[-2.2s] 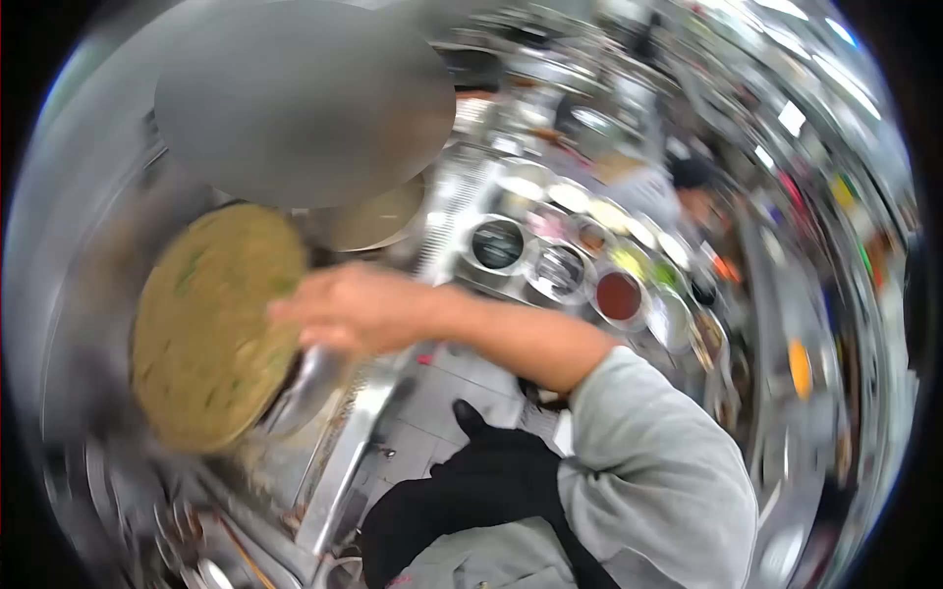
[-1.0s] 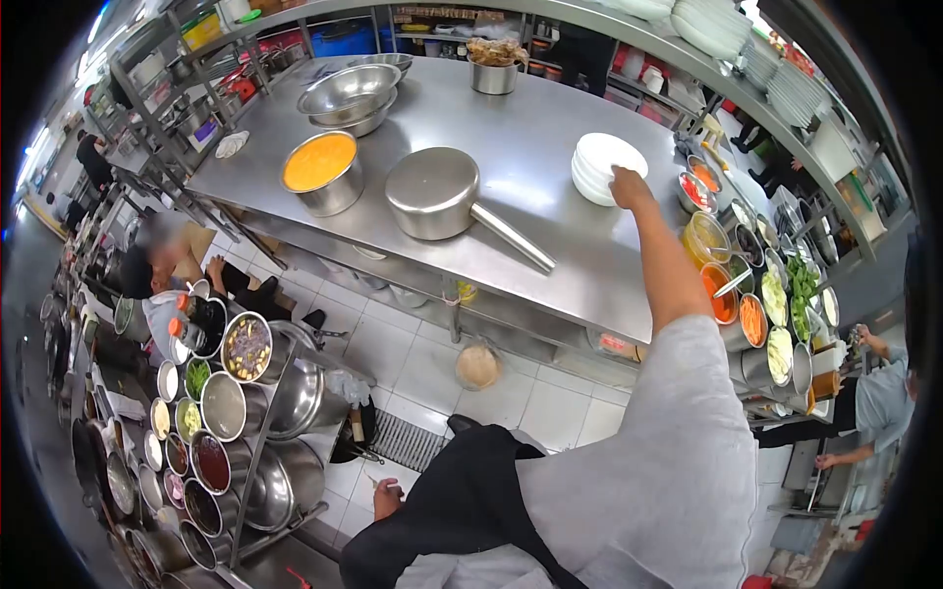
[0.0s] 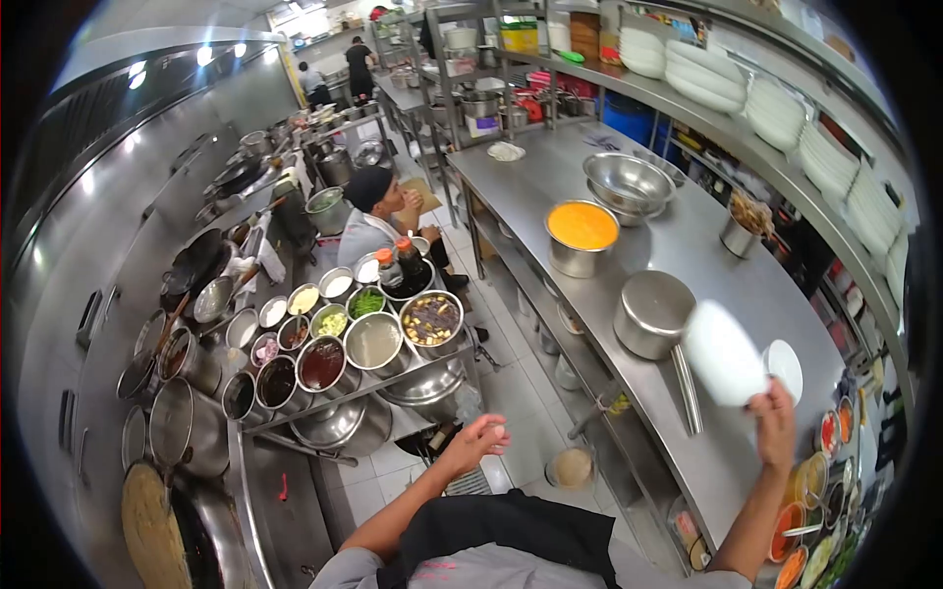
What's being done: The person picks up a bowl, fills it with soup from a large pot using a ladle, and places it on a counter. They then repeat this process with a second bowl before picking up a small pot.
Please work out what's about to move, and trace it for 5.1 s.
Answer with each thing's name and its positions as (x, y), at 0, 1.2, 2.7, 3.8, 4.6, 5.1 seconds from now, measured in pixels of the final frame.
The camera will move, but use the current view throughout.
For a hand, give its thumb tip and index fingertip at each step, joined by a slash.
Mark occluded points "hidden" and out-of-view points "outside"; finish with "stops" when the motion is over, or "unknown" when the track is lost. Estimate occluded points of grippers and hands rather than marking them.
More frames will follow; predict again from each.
white bowl: (723, 353) outside outside outside (146, 571) (143, 574)
long metal ladle with wooden handle: hidden (181, 482) (177, 495) (159, 475) (124, 456) (159, 499)
left hand: (498, 431)/(502, 422) outside outside unknown
right hand: (753, 396)/(747, 394) (171, 498)/(161, 492) (142, 511)/(146, 513) (123, 485)/(132, 497) (93, 470)/(101, 487) (118, 506)/(124, 510)

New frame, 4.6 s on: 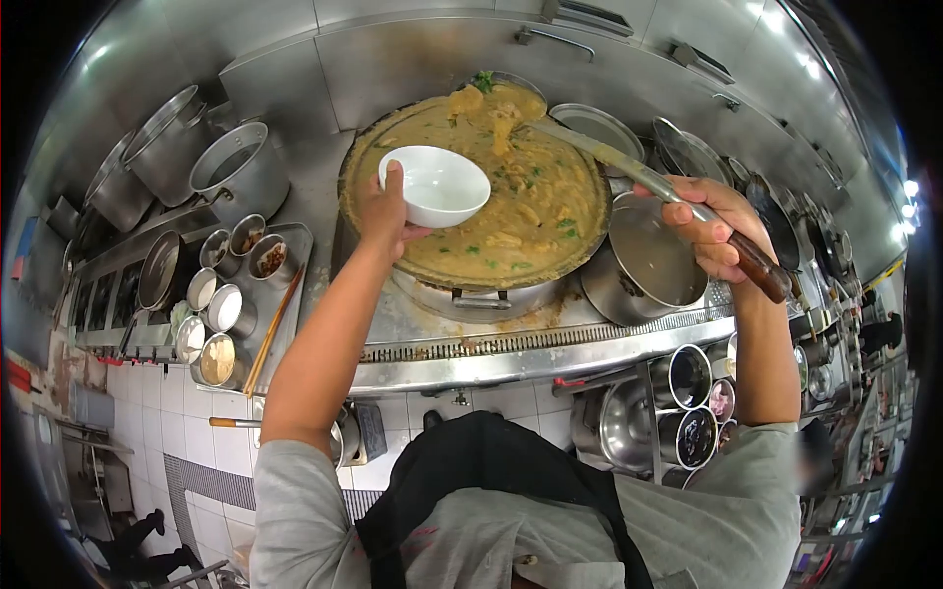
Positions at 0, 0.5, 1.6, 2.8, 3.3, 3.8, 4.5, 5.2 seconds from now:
white bowl: (435, 187) (425, 177) (379, 193) (354, 202) (351, 204) (346, 207) (338, 212) (336, 212)
long metal ladle with wooden handle: (619, 161) (564, 213) (537, 152) (548, 189) (544, 183) (506, 176) (491, 178) (503, 172)
left hand: (396, 160)/(390, 172) (389, 151)/(382, 163) (319, 181)/(348, 186) (296, 198)/(321, 200) (295, 200)/(319, 203) (291, 204)/(314, 206) (282, 211)/(306, 212) (283, 211)/(305, 213)
right hand: (684, 181)/(648, 188) (621, 240)/(611, 250) (564, 185)/(566, 182) (572, 193)/(557, 199) (566, 214)/(560, 211) (528, 195)/(535, 205) (515, 201)/(522, 209) (530, 172)/(516, 184)

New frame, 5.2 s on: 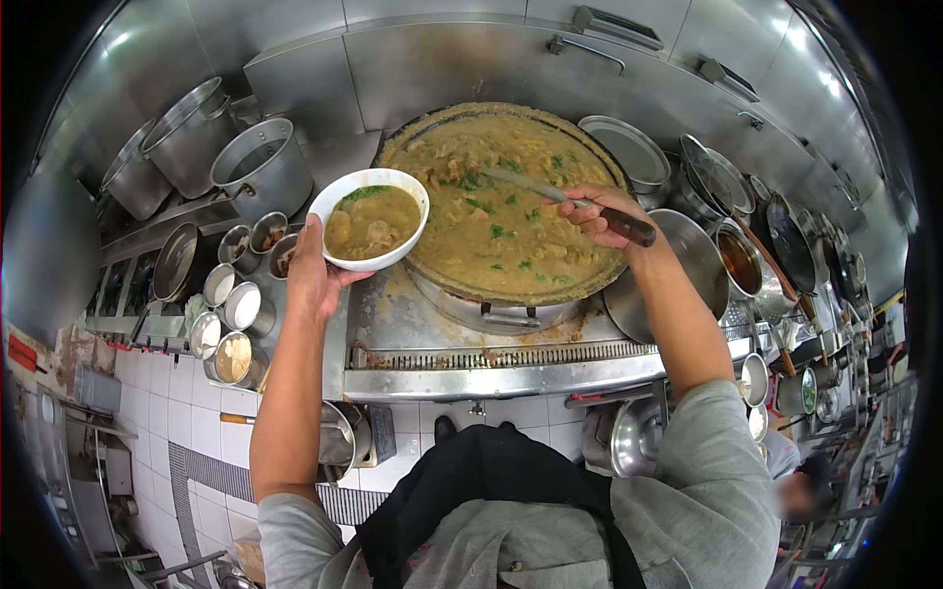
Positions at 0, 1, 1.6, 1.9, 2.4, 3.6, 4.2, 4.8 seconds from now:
white bowl: (368, 219) (395, 201) (448, 182) (473, 178) (480, 181) (454, 178) (430, 187) (420, 202)
long metal ladle with wooden handle: (542, 188) (577, 190) (648, 152) (647, 158) (613, 216) (622, 176) (602, 198) (601, 203)
left hand: (314, 215)/(335, 217) (343, 189)/(360, 194) (406, 166)/(413, 172) (432, 160)/(437, 167) (440, 156)/(440, 163) (402, 169)/(421, 170) (368, 173)/(401, 180) (358, 191)/(387, 196)
right hand: (569, 191)/(555, 202) (615, 198)/(608, 208) (705, 169)/(668, 170) (716, 189)/(679, 187) (658, 256)/(636, 249) (680, 218)/(651, 210) (629, 244)/(616, 219) (631, 250)/(617, 225)

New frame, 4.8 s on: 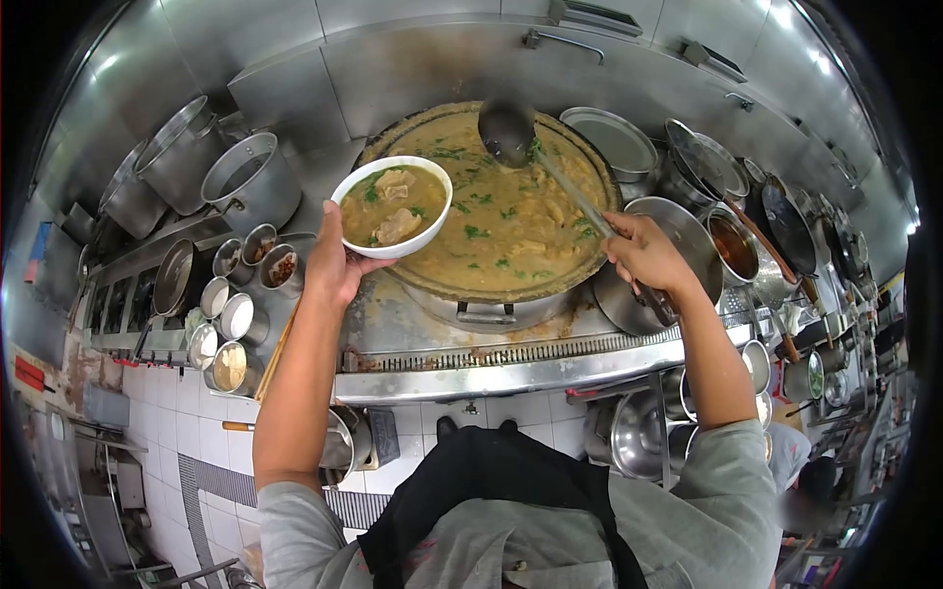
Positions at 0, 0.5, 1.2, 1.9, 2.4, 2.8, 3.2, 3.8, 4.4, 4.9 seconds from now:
white bowl: (392, 208) (396, 205) (401, 200) (415, 191) (420, 193) (400, 200) stops
long metal ladle with wooden handle: (575, 196) (557, 171) (581, 168) (582, 181) (601, 181) (597, 182) (557, 186) (575, 175) (574, 199) (596, 202)
left hand: (330, 202)/(361, 204) (336, 200)/(363, 201) (345, 194)/(374, 195) (363, 184)/(384, 185) (367, 187)/(388, 187) (343, 194)/(369, 194) stops
right hand: (609, 242)/(594, 217) (569, 191)/(568, 199) (614, 179)/(612, 187) (640, 219)/(619, 215) (639, 223)/(619, 209) (610, 222)/(600, 203) (572, 216)/(569, 221) (601, 188)/(601, 191) (597, 231)/(587, 219) (629, 218)/(628, 220)

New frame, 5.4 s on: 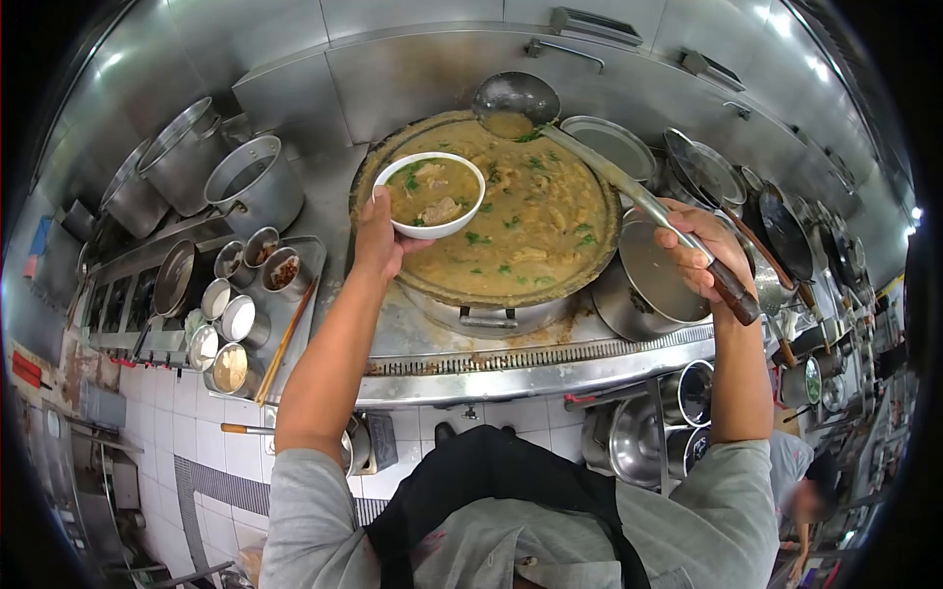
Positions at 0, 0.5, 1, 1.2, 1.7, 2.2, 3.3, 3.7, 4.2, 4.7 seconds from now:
white bowl: (430, 196) (410, 207) (416, 210) (419, 211) (439, 208) (460, 203) (427, 276) (465, 361) (551, 493) outside
long metal ladle with wooden handle: (616, 178) (617, 229) (643, 275) (655, 272) (659, 225) (609, 230) (580, 236) (586, 252) stops
left hand: (381, 187)/(398, 188) (359, 200)/(380, 201) (360, 201)/(383, 204) (364, 201)/(386, 203) (388, 197)/(407, 198) (409, 190)/(426, 191) (351, 249)/(388, 255) (401, 308)/(432, 313) (539, 454)/(553, 452) outside
right hand: (674, 212)/(653, 208) (647, 274)/(633, 251) (670, 310)/(660, 301) (684, 302)/(673, 297) (709, 275)/(685, 256) (662, 295)/(639, 259) (605, 278)/(601, 249) (662, 371)/(675, 347) (585, 588)/(599, 577) outside

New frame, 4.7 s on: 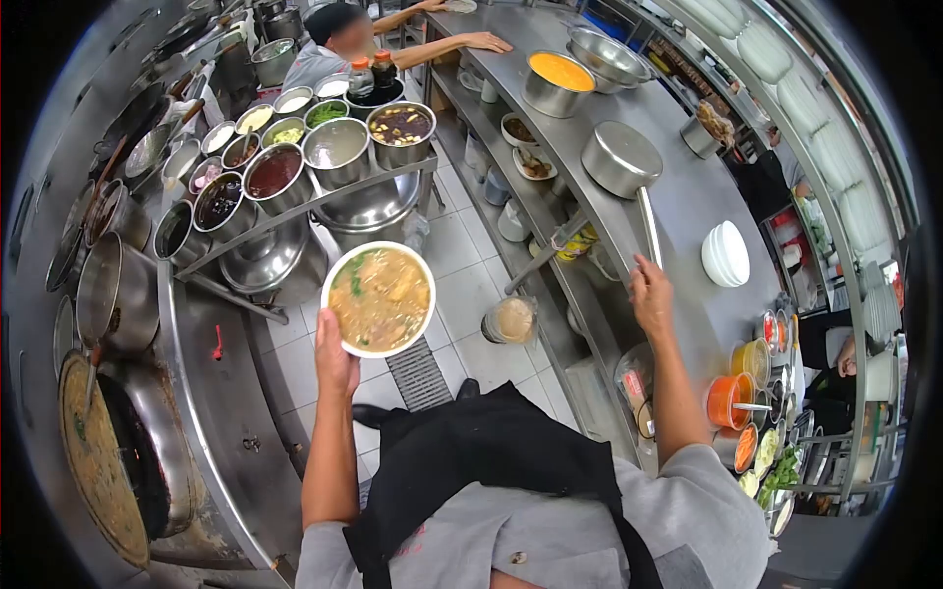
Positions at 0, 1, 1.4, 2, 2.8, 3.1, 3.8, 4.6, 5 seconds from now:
white bowl: (379, 299) (482, 162) (476, 141) (476, 121) (473, 112) hidden hidden hidden hidden
white bowl: (731, 252) (731, 252) (731, 252) (731, 252) (731, 252) (731, 252) (731, 252) (754, 225) (598, 198)
left hand: (324, 311)/(342, 295) (455, 162)/(454, 162) (456, 143)/(451, 144) (459, 124)/(452, 124) (467, 112)/(457, 116) (480, 128)/(473, 124) (399, 336)/(397, 326) (374, 375)/(377, 386) (341, 359)/(350, 355)
right hand: (632, 273)/(631, 260) (597, 228)/(609, 199) (598, 235)/(611, 204) (599, 240)/(612, 210) (599, 241)/(612, 209) (596, 238)/(609, 208) (718, 256)/(730, 251) (769, 243)/(761, 243) (648, 251)/(648, 245)

